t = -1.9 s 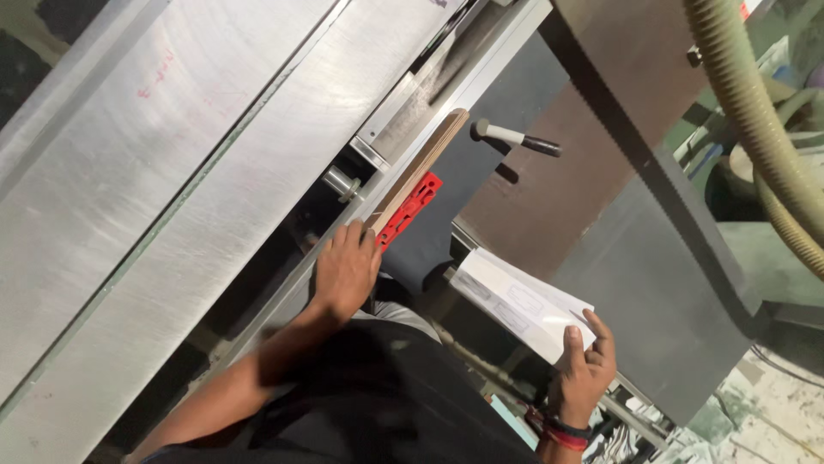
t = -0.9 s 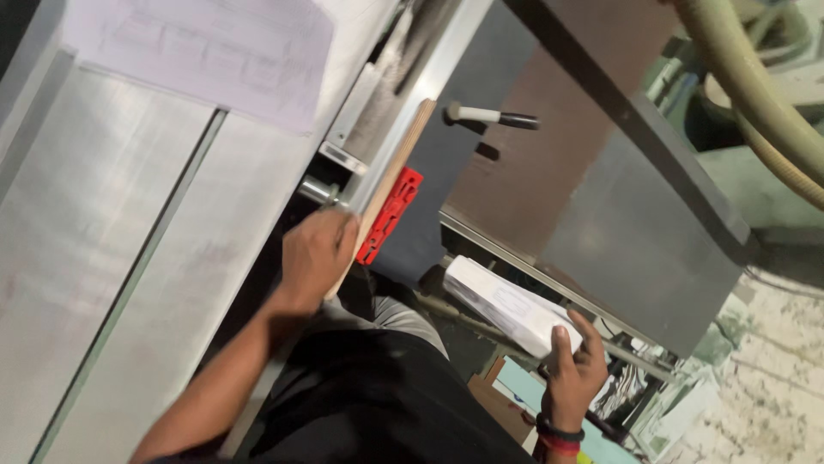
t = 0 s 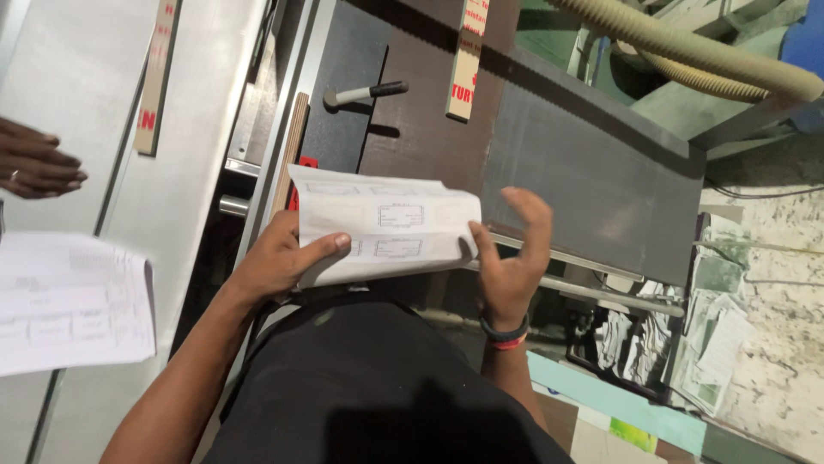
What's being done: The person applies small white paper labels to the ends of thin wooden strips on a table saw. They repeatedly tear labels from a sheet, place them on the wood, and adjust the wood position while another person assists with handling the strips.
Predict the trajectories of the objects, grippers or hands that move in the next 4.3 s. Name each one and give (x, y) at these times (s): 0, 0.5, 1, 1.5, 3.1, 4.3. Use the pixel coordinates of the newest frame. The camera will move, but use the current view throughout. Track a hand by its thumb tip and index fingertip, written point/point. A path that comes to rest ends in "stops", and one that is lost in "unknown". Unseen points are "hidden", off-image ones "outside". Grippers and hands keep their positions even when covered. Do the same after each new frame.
white label sheet: (386, 228) (364, 224) (351, 232) (348, 224) (289, 310) (322, 282)
wide wooden strip with red print: (467, 54) (467, 54) (467, 54) (467, 54) hidden (395, 56)
left hand: (345, 240)/(355, 230) (351, 243)/(362, 234) (356, 228)/(359, 230) (347, 224)/(354, 214) (286, 309)/(280, 311) (317, 298)/(301, 315)
right hand: (472, 220)/(506, 194) (381, 252)/(416, 196) (376, 237)/(387, 214) (380, 214)/(382, 206) (375, 92)/(376, 88) (373, 153)/(376, 147)

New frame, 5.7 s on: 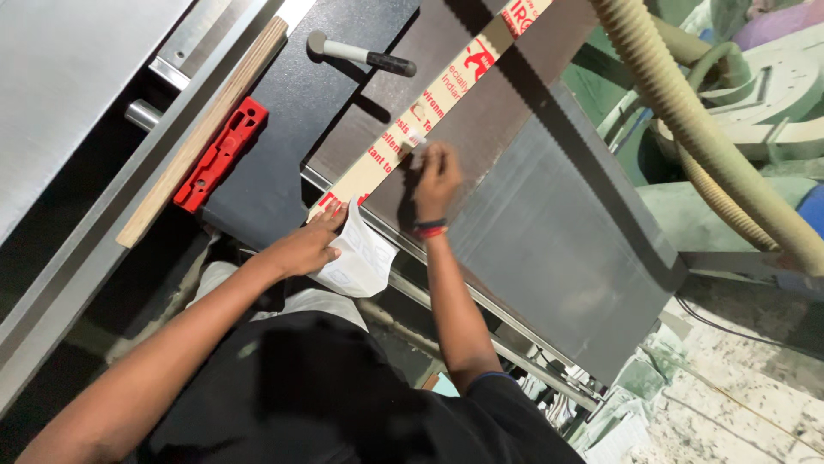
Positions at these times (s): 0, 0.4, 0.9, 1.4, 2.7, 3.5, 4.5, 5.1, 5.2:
white label sheet: (358, 258) (355, 257) (359, 257) (356, 251) (328, 244) hidden (295, 245) (210, 233) (198, 246)
small white label: (417, 144) (393, 154) (388, 155) (387, 153) (349, 147) (349, 147) (372, 124) (470, 85) (460, 69)
wide wooden strip with red print: (435, 101) (445, 100) (441, 98) (443, 89) (441, 84) (336, 147) (451, 59) outside outside
left hand: (336, 253)/(342, 219) (337, 250)/(343, 207) (344, 250)/(343, 220) (340, 250)/(330, 242) (313, 224)/(330, 187) (304, 206)/(329, 165) (266, 255)/(248, 248) (174, 277)/(179, 254) (145, 298)/(153, 273)
right hand: (439, 147)/(433, 147) (392, 166)/(394, 164) (383, 168)/(387, 163) (369, 184)/(381, 161) (360, 175)/(381, 145) (318, 108)/(358, 86) (353, 119)/(421, 112) (448, 78)/(505, 71) (455, 67)/(485, 61)

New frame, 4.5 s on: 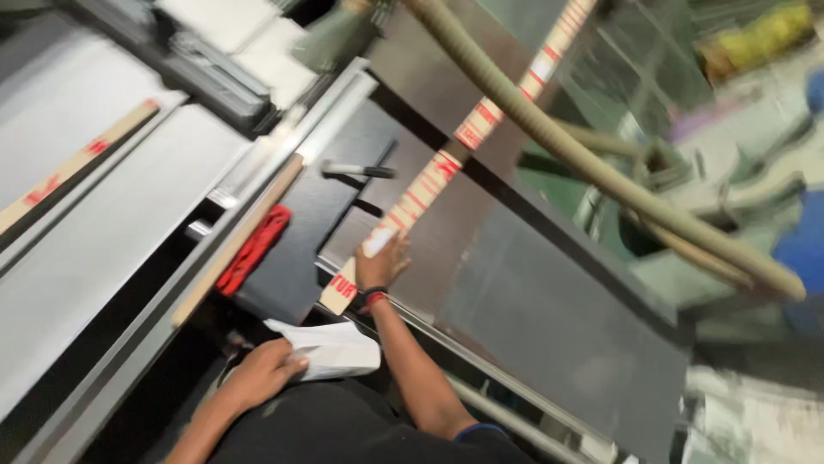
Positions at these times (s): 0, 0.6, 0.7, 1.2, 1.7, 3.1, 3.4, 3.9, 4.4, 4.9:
white label sheet: (328, 349) (270, 336) (264, 344) (201, 320) (219, 313) (258, 320) (269, 337) (265, 333) (264, 325) (263, 321)
small white label: (377, 241) (437, 203) (429, 194) (424, 103) hidden hidden hidden hidden hidden hidden
wide wooden strip with red print: (421, 193) (457, 151) (453, 131) (439, 107) (439, 107) hidden hidden hidden hidden hidden
dark gray saw fence with locking lever: (309, 213) (309, 213) (309, 213) (309, 213) (309, 213) (330, 223) (332, 230) (337, 239) stops
left hand: (306, 362)/(289, 361) (243, 376)/(246, 359) (225, 392)/(229, 372) (163, 359)/(162, 344) (179, 355)/(186, 334) (193, 358)/(214, 334) (203, 372)/(224, 354) (203, 355)/(223, 342) (210, 351)/(224, 336) (209, 346)/(226, 335)
right hand: (359, 249)/(408, 234) (421, 208)/(459, 195) (424, 199)/(444, 192) (308, 337)/(302, 331) (325, 320)/(332, 315) (383, 175)/(394, 191) (382, 174)/(391, 186) (388, 178)/(397, 193) (390, 173)/(400, 191) (392, 171)/(400, 188)

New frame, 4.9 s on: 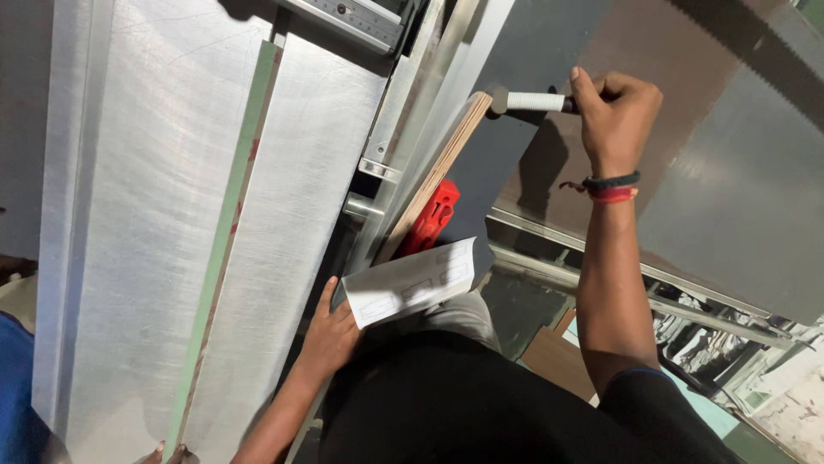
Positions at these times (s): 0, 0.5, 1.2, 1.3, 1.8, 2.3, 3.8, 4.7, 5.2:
white label sheet: (409, 281) (410, 279) (410, 280) (409, 280) (411, 276) (407, 304) (369, 333) (495, 243) (534, 250)
long thin wooden strip with red print: (221, 251) (221, 251) (221, 251) (221, 251) (221, 251) (221, 251) (221, 251) (221, 251) (297, 253)
dark gray saw fence with locking lever: (479, 162) (479, 159) (471, 161) (469, 161) (473, 158) (431, 165) stops
left hand: (367, 316)/(378, 302) (356, 318)/(379, 302) (359, 321)/(378, 302) (358, 319)/(378, 299) (366, 318)/(382, 305) (361, 352)/(379, 331) (339, 394)/(340, 384) (385, 317)/(382, 293) (350, 226)/(349, 190)
right hand: (579, 71)/(587, 98) (576, 68)/(590, 101) (567, 67)/(578, 101) (567, 66)/(579, 101) (572, 62)/(580, 86) (509, 254)/(485, 269) (462, 216)/(435, 224) (545, 301)/(540, 292) (584, 278)/(581, 269)

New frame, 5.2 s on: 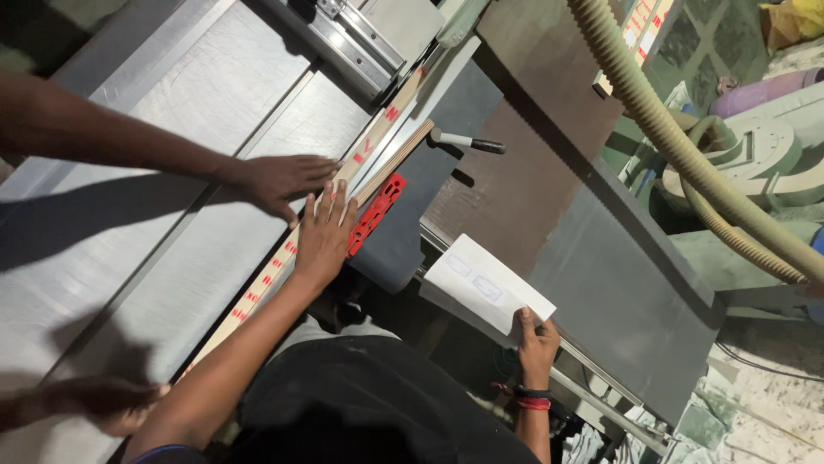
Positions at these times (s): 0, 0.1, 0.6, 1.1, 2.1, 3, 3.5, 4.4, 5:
long thin wooden strip with red print: (306, 226) (314, 207) (326, 199) (335, 197) (396, 116) (419, 68) (419, 65) (411, 53) (547, 103)
plain plywood push stick: (382, 174) (382, 174) (370, 192) (345, 238) (327, 254) (348, 176) (360, 163) (372, 133) (392, 99)
left hand: (345, 230)/(352, 200) (345, 231)/(353, 198) (341, 233)/(334, 222) (326, 289)/(321, 253) (300, 318)/(287, 274) (327, 225)/(321, 205) (338, 215)/(331, 192) (350, 179)/(347, 163) (372, 139)/(371, 133)
right hand: (526, 311)/(524, 309) (523, 310)/(521, 307) (521, 306)/(519, 303) (522, 298)/(520, 294) (516, 292)/(514, 289) (514, 294)/(513, 291) (516, 288)/(514, 285) (517, 295)/(515, 294) (520, 300)/(519, 298)

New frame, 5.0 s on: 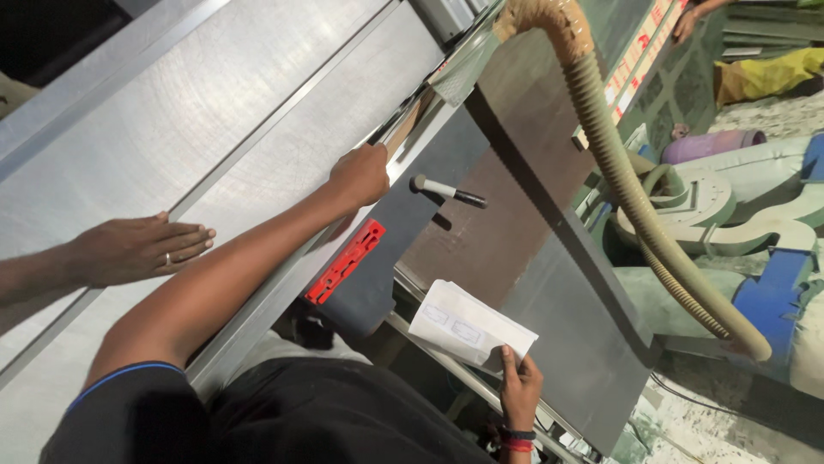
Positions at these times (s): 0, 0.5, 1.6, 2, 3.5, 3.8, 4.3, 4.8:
white label sheet: (471, 327) (468, 337) (444, 382) (409, 358) (458, 289) (429, 261) (321, 243) (239, 252)
long thin wooden strip with red print: (554, 147) (673, 187) (673, 187) (673, 187) (673, 187) (673, 187) (673, 187) (693, 128)
plain plywood push stick: (399, 134) (381, 148) (338, 197) stops
left hand: (376, 175)/(375, 167) (352, 209)/(353, 177) (351, 348)/(353, 327) (360, 327)/(365, 318) (320, 268)/(291, 220) (336, 269)/(333, 231) (295, 261)/(293, 252) (227, 294)/(219, 286)
right hand: (505, 349)/(504, 346) (504, 358)/(501, 354) (470, 399)/(472, 384) (452, 397)/(450, 375) (496, 309)/(492, 299) (478, 289)/(467, 275) (514, 237)/(518, 231) (556, 196)/(573, 203)

